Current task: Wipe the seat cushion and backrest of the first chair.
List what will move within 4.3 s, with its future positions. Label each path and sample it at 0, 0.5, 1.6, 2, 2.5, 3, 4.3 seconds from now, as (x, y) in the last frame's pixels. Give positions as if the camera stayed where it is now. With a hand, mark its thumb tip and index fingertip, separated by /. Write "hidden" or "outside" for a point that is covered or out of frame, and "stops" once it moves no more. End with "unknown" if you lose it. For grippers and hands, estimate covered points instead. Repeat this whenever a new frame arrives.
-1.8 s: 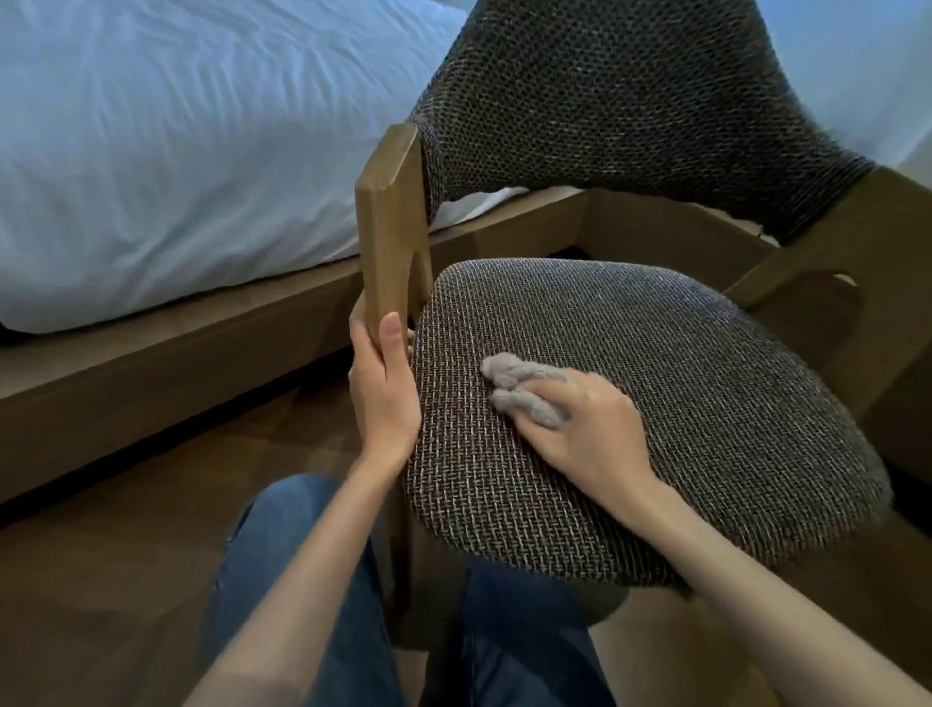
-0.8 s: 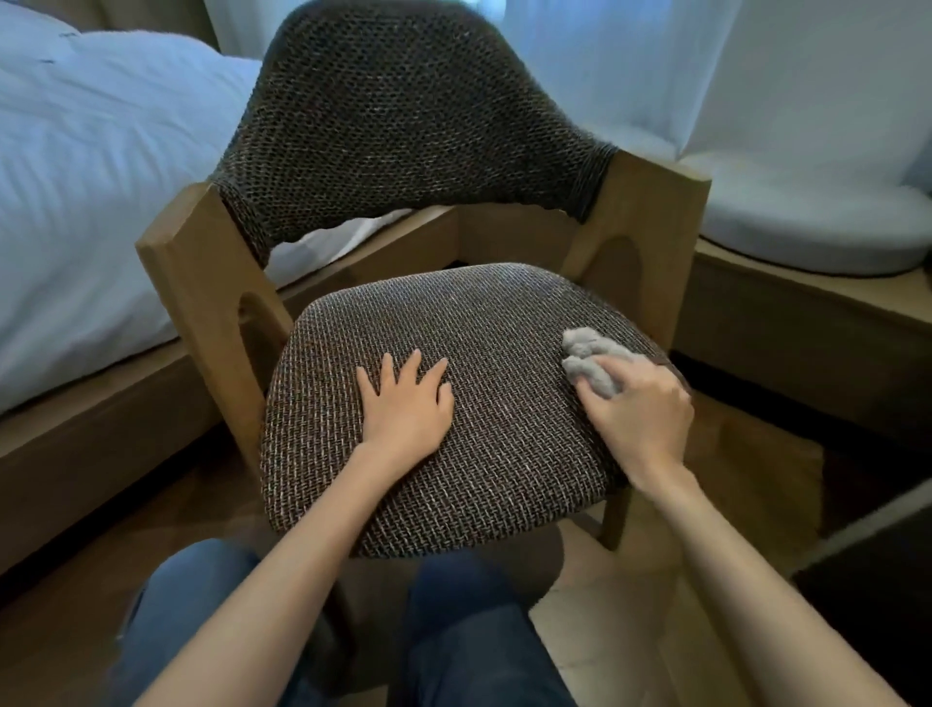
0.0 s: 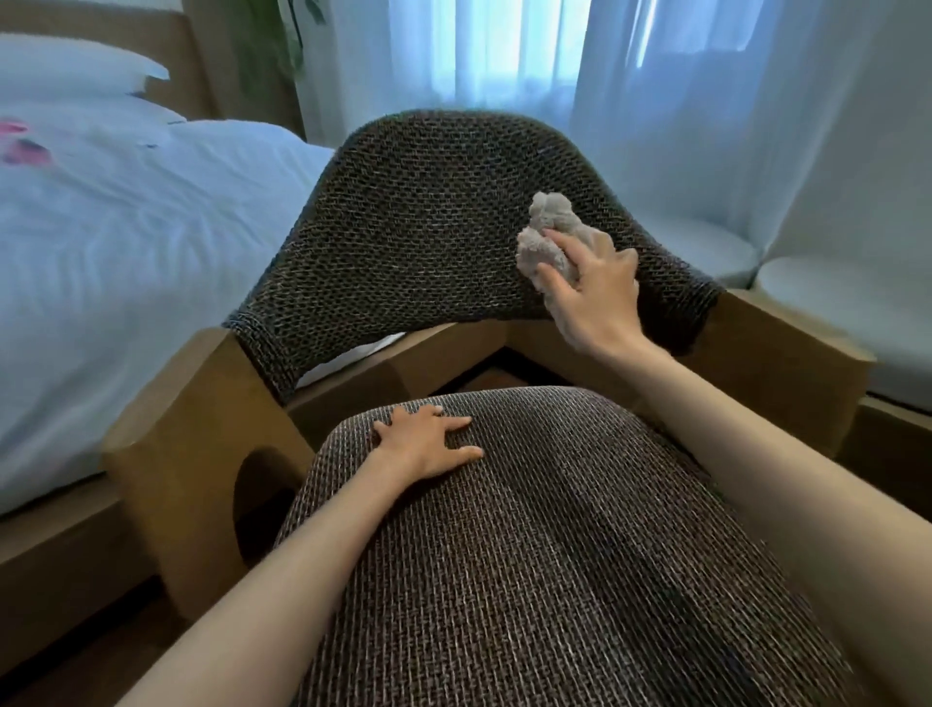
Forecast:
grey cleaning cloth: (552, 241) (500, 180) (441, 223) (417, 237) (356, 177) (339, 239) (452, 148)
left hand: (486, 452)/(468, 418) (478, 433)/(465, 394) (472, 427)/(464, 394) (465, 417)/(456, 392) (417, 413)/(412, 393) (390, 420)/(384, 401) (451, 410)/(452, 393)
right hand: (539, 260)/(546, 226) (490, 225)/(479, 192) (460, 257)/(432, 239) (422, 285)/(401, 259) (353, 220)/(337, 183) (355, 275)/(327, 245) (457, 193)/(439, 161)

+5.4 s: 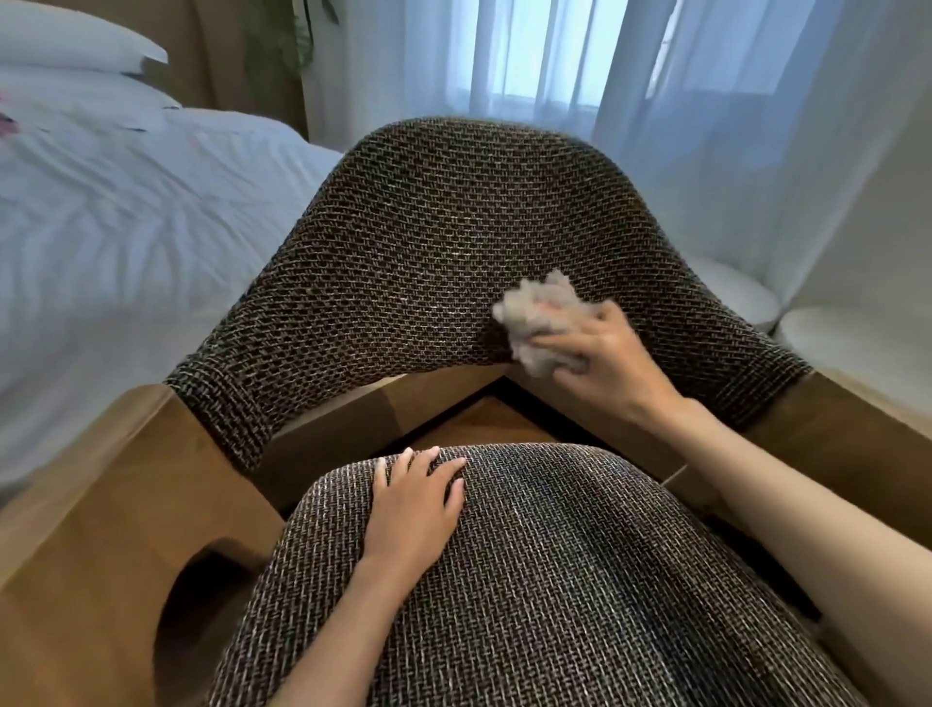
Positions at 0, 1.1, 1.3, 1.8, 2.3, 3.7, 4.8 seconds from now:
grey cleaning cloth: (543, 321) (645, 336) (703, 329) (773, 376) (778, 406) (486, 454) (113, 516)
left hand: (460, 472)/(463, 447) (463, 489)/(464, 455) (462, 490)/(464, 455) (503, 531)/(497, 485) (511, 553)/(509, 505) outside/(229, 603) outside/(37, 501)
right hand: (555, 366)/(533, 341) (644, 383)/(624, 371) (703, 379)/(682, 359) (768, 414)/(751, 393) (787, 454)/(767, 426) (502, 492)/(475, 408) (88, 562)/(97, 497)

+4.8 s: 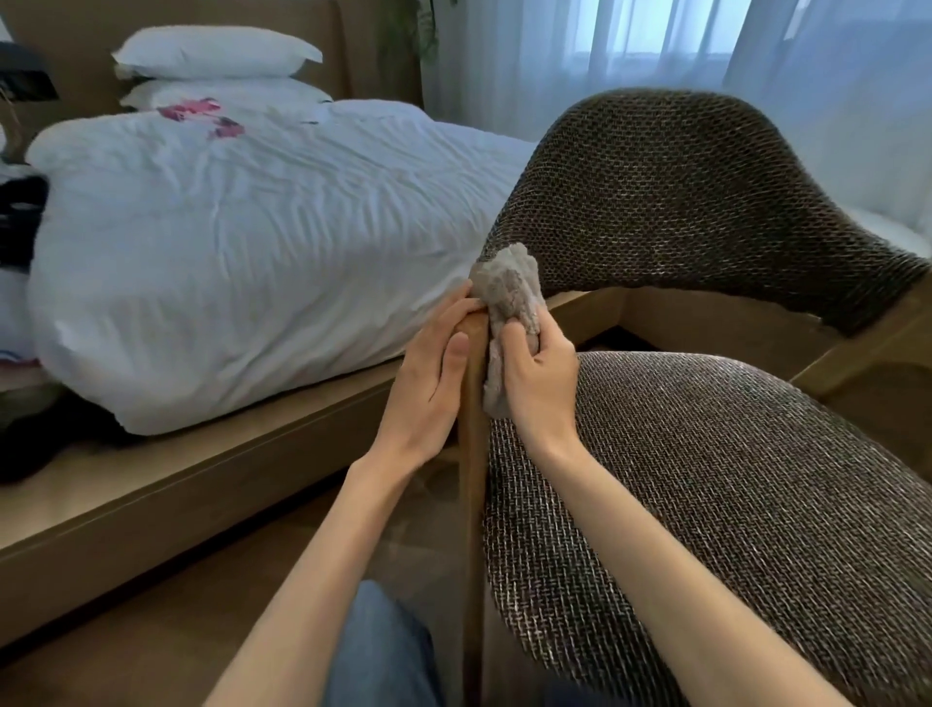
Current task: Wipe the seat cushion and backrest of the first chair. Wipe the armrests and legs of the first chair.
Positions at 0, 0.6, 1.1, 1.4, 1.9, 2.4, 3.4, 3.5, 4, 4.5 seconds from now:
grey cleaning cloth: (507, 306) (506, 336) (517, 254) (524, 309) (509, 360) (501, 414) (540, 429) (547, 437) outside outside
left hand: (462, 325)/(480, 296) (464, 328)/(488, 299) (462, 327)/(480, 301) (462, 328)/(478, 305) (460, 329)/(478, 305) (460, 333)/(480, 308) (489, 360)/(465, 309) (491, 361)/(466, 312) outside outside
right hand: (504, 322)/(492, 302) (499, 358)/(493, 333) (509, 283)/(512, 253) (511, 340)/(512, 327) (504, 378)/(496, 348) (493, 426)/(489, 394) (539, 465)/(536, 438) (547, 457)/(535, 436) outside outside

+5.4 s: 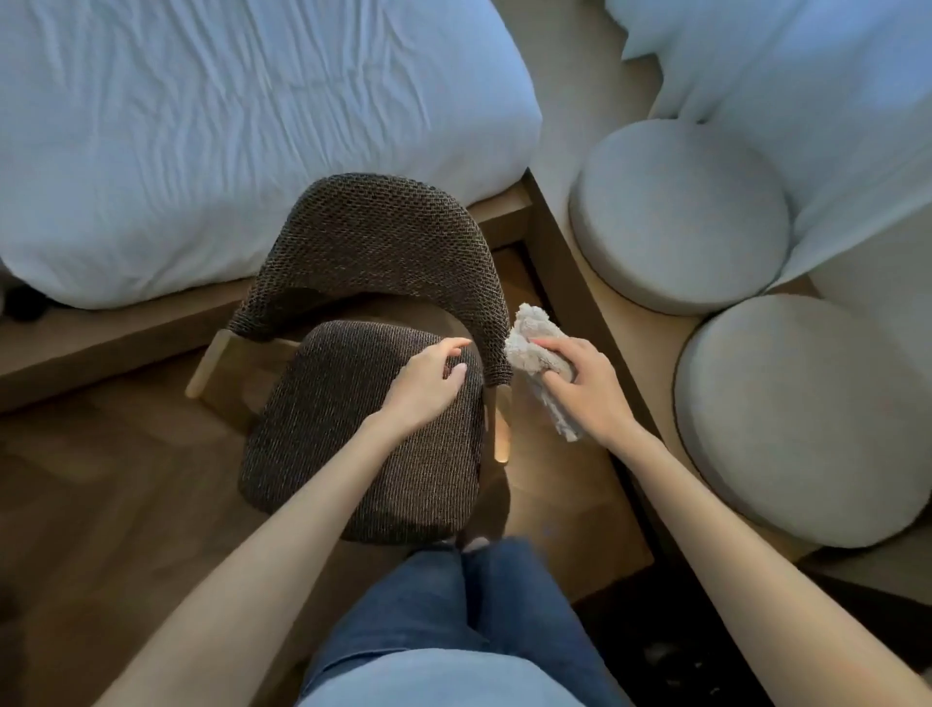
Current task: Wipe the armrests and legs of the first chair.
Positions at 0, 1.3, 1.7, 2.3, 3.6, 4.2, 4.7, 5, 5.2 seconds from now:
grey cleaning cloth: (539, 354) (476, 384) (488, 393) (522, 442) (542, 480) (535, 444) (513, 334) (519, 376) (524, 348)
wooden chair with grey woven upholstery: (376, 401) (376, 414) (381, 422) (400, 476) (381, 487) stops
left hand: (463, 364)/(468, 339) (511, 427)/(486, 442) (514, 431)/(496, 452) (554, 468)/(538, 492) (554, 496)/(531, 510) (551, 469)/(535, 479) (541, 412)/(523, 411) (541, 419)/(524, 414) (542, 422)/(526, 415)
right hand: (544, 372)/(529, 341) (478, 391)/(479, 387) (491, 392)/(486, 389) (526, 435)/(519, 433) (557, 480)/(527, 478) (545, 440)/(528, 441) (521, 343)/(501, 334) (528, 383)/(512, 387) (534, 355)/(513, 355)

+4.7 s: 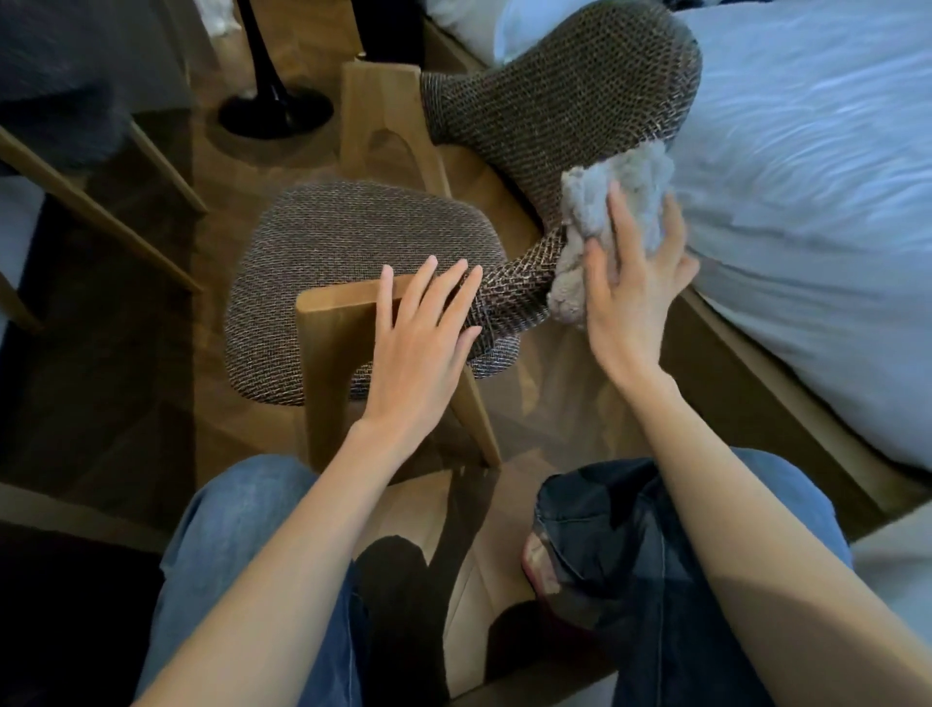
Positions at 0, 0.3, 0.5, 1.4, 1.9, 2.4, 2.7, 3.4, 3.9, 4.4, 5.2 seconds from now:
grey cleaning cloth: (609, 219) (534, 255) (586, 226) (482, 231) (494, 230) (484, 271) (512, 241) (550, 242) (572, 206) (603, 164) (557, 240)
left hand: (471, 320)/(470, 265) (458, 315)/(466, 264) (453, 317)/(464, 267) (376, 267)/(355, 228) (354, 258)/(324, 212) (391, 257)/(372, 213) (430, 248)/(425, 209) (509, 201)/(512, 172) (512, 202)/(513, 167) (511, 203)/(512, 166) (455, 243)/(467, 203)
right hand: (594, 239)/(604, 197) (522, 267)/(513, 255) (576, 243)/(568, 218) (463, 239)/(447, 209) (473, 239)/(508, 198) (480, 277)/(475, 262) (496, 254)/(494, 239) (545, 250)/(535, 264) (569, 195)/(556, 188) (597, 156)/(584, 179) (563, 235)/(538, 250)

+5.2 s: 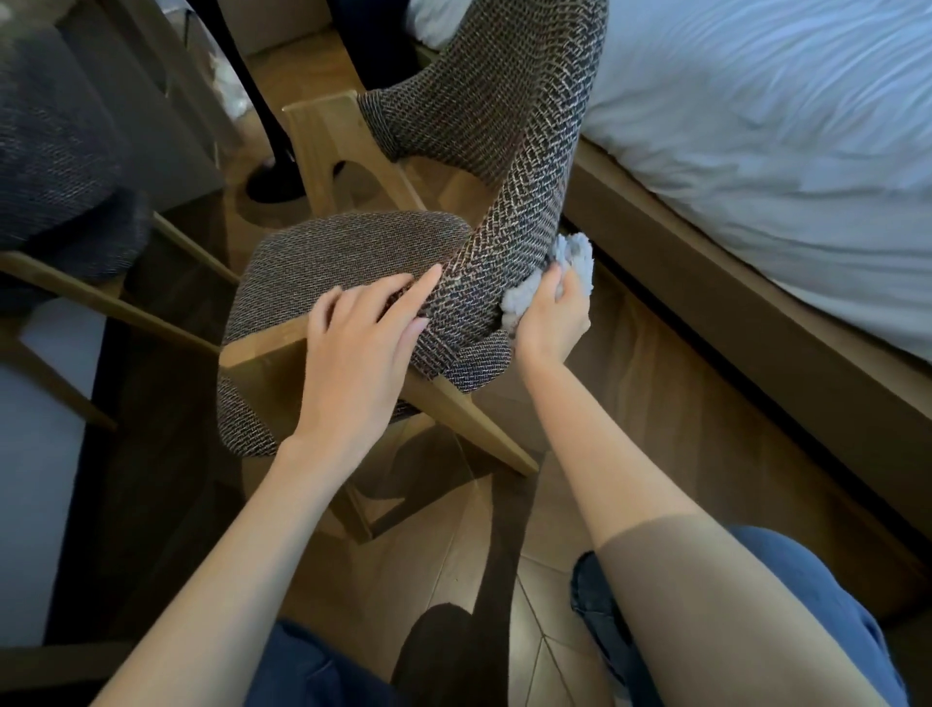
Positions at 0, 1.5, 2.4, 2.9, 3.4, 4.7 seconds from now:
grey cleaning cloth: (553, 277) (475, 416) (516, 457) (479, 417) (397, 411) (305, 445)
left hand: (414, 319)/(421, 266) (373, 427)/(419, 367) (395, 449)/(434, 390) (408, 450)/(444, 398) (290, 458)/(293, 408) (267, 458)/(251, 440)
right hand: (561, 268)/(532, 295) (476, 411)/(492, 406) (520, 444)/(526, 437) (482, 412)/(476, 408) (405, 392)/(428, 388) (304, 458)/(327, 430)

